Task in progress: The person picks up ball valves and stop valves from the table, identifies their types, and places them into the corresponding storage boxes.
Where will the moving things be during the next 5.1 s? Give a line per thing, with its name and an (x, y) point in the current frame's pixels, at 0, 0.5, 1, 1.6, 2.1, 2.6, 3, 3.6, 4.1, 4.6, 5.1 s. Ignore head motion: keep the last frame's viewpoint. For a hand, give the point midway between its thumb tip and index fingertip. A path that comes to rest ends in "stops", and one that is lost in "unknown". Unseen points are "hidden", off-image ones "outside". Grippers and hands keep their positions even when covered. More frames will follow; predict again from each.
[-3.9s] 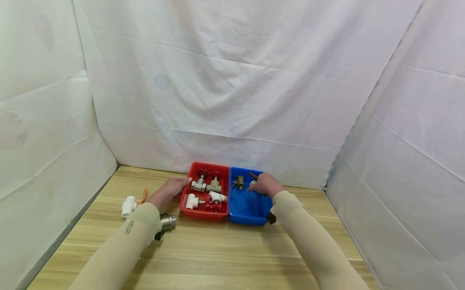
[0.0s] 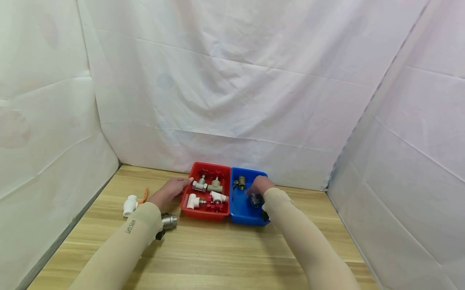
left hand: (190, 181) (190, 181) (190, 181) (190, 181) (189, 181) (190, 181) (189, 181) (180, 175) (153, 172) (128, 184) (129, 196)
right hand: (250, 193) (266, 183) (272, 189) (272, 193) (270, 192) stops

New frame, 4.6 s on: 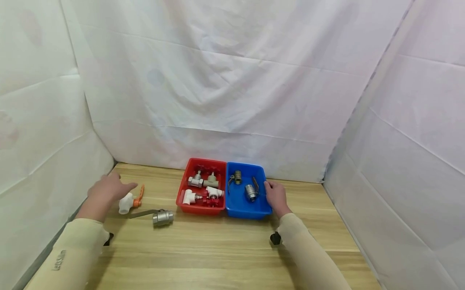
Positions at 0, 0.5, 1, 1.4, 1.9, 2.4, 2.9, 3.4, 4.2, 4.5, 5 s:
white plastic ball valve with orange lever: (129, 203) (129, 204) (135, 200) (136, 199) (137, 198) (138, 194) (139, 188) (147, 182) (158, 175) (164, 173) (180, 170)
left hand: (123, 182) (125, 194) (134, 205) (133, 207) (135, 205) (136, 202) (139, 194) (148, 191) (158, 182) (164, 179) (180, 174)

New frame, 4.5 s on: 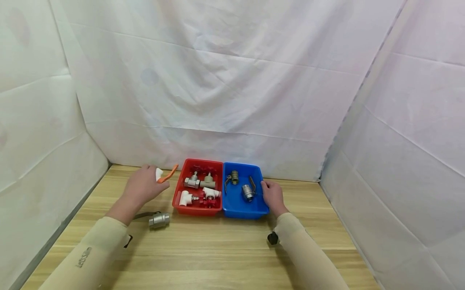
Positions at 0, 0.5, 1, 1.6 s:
white plastic ball valve with orange lever: (160, 175) (176, 171) (191, 170) (214, 170)
left hand: (159, 181) (176, 175) (193, 175) (217, 177)

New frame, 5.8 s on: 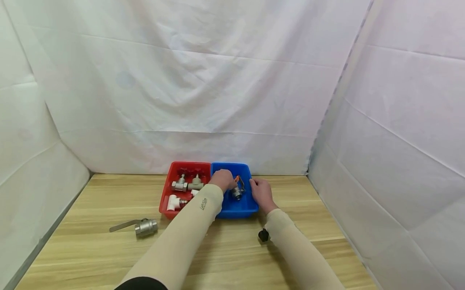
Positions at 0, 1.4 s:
white plastic ball valve with orange lever: (233, 184) (224, 191)

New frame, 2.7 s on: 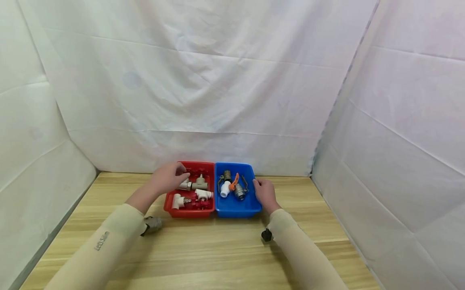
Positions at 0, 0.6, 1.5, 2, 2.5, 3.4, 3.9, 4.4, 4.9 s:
left hand: (187, 176) (158, 182) (152, 197) (154, 205) (154, 216) (153, 227) (154, 231) stops

